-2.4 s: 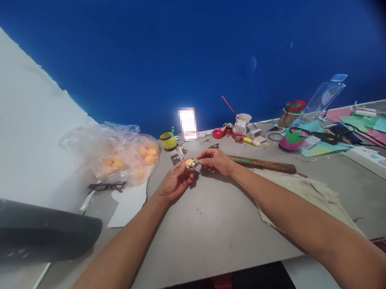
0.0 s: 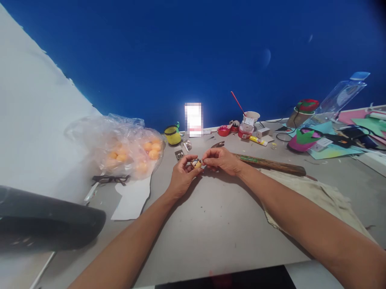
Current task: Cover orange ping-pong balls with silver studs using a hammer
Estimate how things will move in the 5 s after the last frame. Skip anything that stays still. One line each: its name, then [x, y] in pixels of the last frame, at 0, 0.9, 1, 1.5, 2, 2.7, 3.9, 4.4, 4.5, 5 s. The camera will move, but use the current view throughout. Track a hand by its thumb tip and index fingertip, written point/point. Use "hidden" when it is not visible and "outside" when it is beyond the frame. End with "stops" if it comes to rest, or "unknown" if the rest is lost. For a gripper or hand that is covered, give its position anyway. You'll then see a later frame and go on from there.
right hand: [202, 163]/[203, 161] [200, 167]/[202, 163] [201, 167]/[202, 163] [201, 169]/[202, 163] [199, 169]/[201, 164] [199, 168]/[200, 166] [201, 156]/[207, 158] [215, 153]/[218, 150] [215, 153]/[221, 150] [216, 152]/[221, 147]

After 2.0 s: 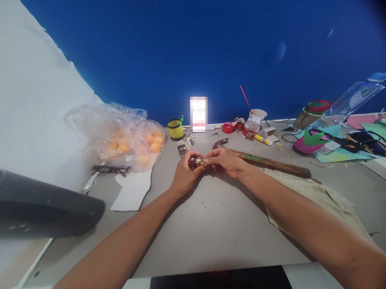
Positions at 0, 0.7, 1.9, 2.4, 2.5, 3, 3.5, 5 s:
claw hammer with wooden handle: [258, 160] [258, 160] [258, 160] [258, 161] [258, 161] [255, 157] [251, 144] [253, 155]
left hand: [207, 166]/[200, 157] [206, 167]/[200, 158] [207, 163]/[206, 154] [201, 160]/[205, 152] [203, 162]/[203, 151] stops
right hand: [202, 165]/[205, 159] [202, 163]/[204, 161] [205, 152]/[211, 154] [218, 149]/[221, 147] [219, 150]/[224, 146] [219, 149]/[225, 144] [214, 142]/[216, 140] [220, 149]/[223, 148]

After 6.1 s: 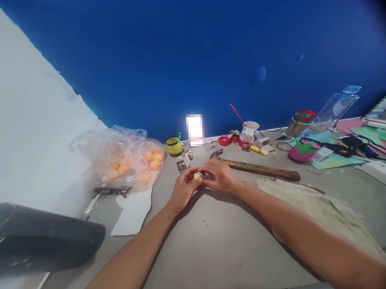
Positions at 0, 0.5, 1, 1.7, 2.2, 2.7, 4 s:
right hand: [199, 181]/[197, 174] [203, 180]/[200, 172] [202, 177]/[198, 172] [203, 173]/[201, 171] [203, 173]/[200, 169] [204, 173]/[200, 171] [202, 180]/[197, 170]

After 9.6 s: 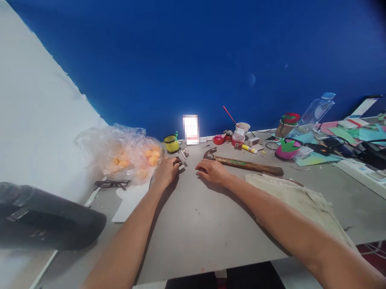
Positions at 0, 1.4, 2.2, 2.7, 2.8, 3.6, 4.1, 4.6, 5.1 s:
claw hammer with wooden handle: [241, 164] [241, 164] [238, 164] [236, 162] [236, 160] [223, 158] [228, 157] stops
right hand: [198, 172]/[195, 171] [192, 169]/[196, 174] [211, 162]/[214, 159] [211, 158]/[213, 154] [212, 157]/[212, 154] [210, 155]/[208, 154] [214, 157]/[213, 153] stops

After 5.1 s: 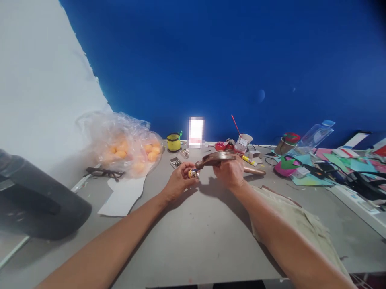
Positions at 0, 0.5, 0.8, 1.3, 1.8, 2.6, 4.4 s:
orange ping-pong ball with silver studs: [192, 173] [193, 172] [191, 172] [191, 169] [193, 174] [192, 176] [179, 170]
claw hammer with wooden handle: [230, 165] [231, 165] [230, 166] [231, 164] [231, 165] [228, 168] [242, 176]
left hand: [200, 182]/[197, 169] [200, 181]/[199, 168] [198, 179]/[197, 167] [199, 178]/[199, 164] [200, 181]/[200, 166] [200, 182]/[201, 168] [191, 170]/[186, 173]

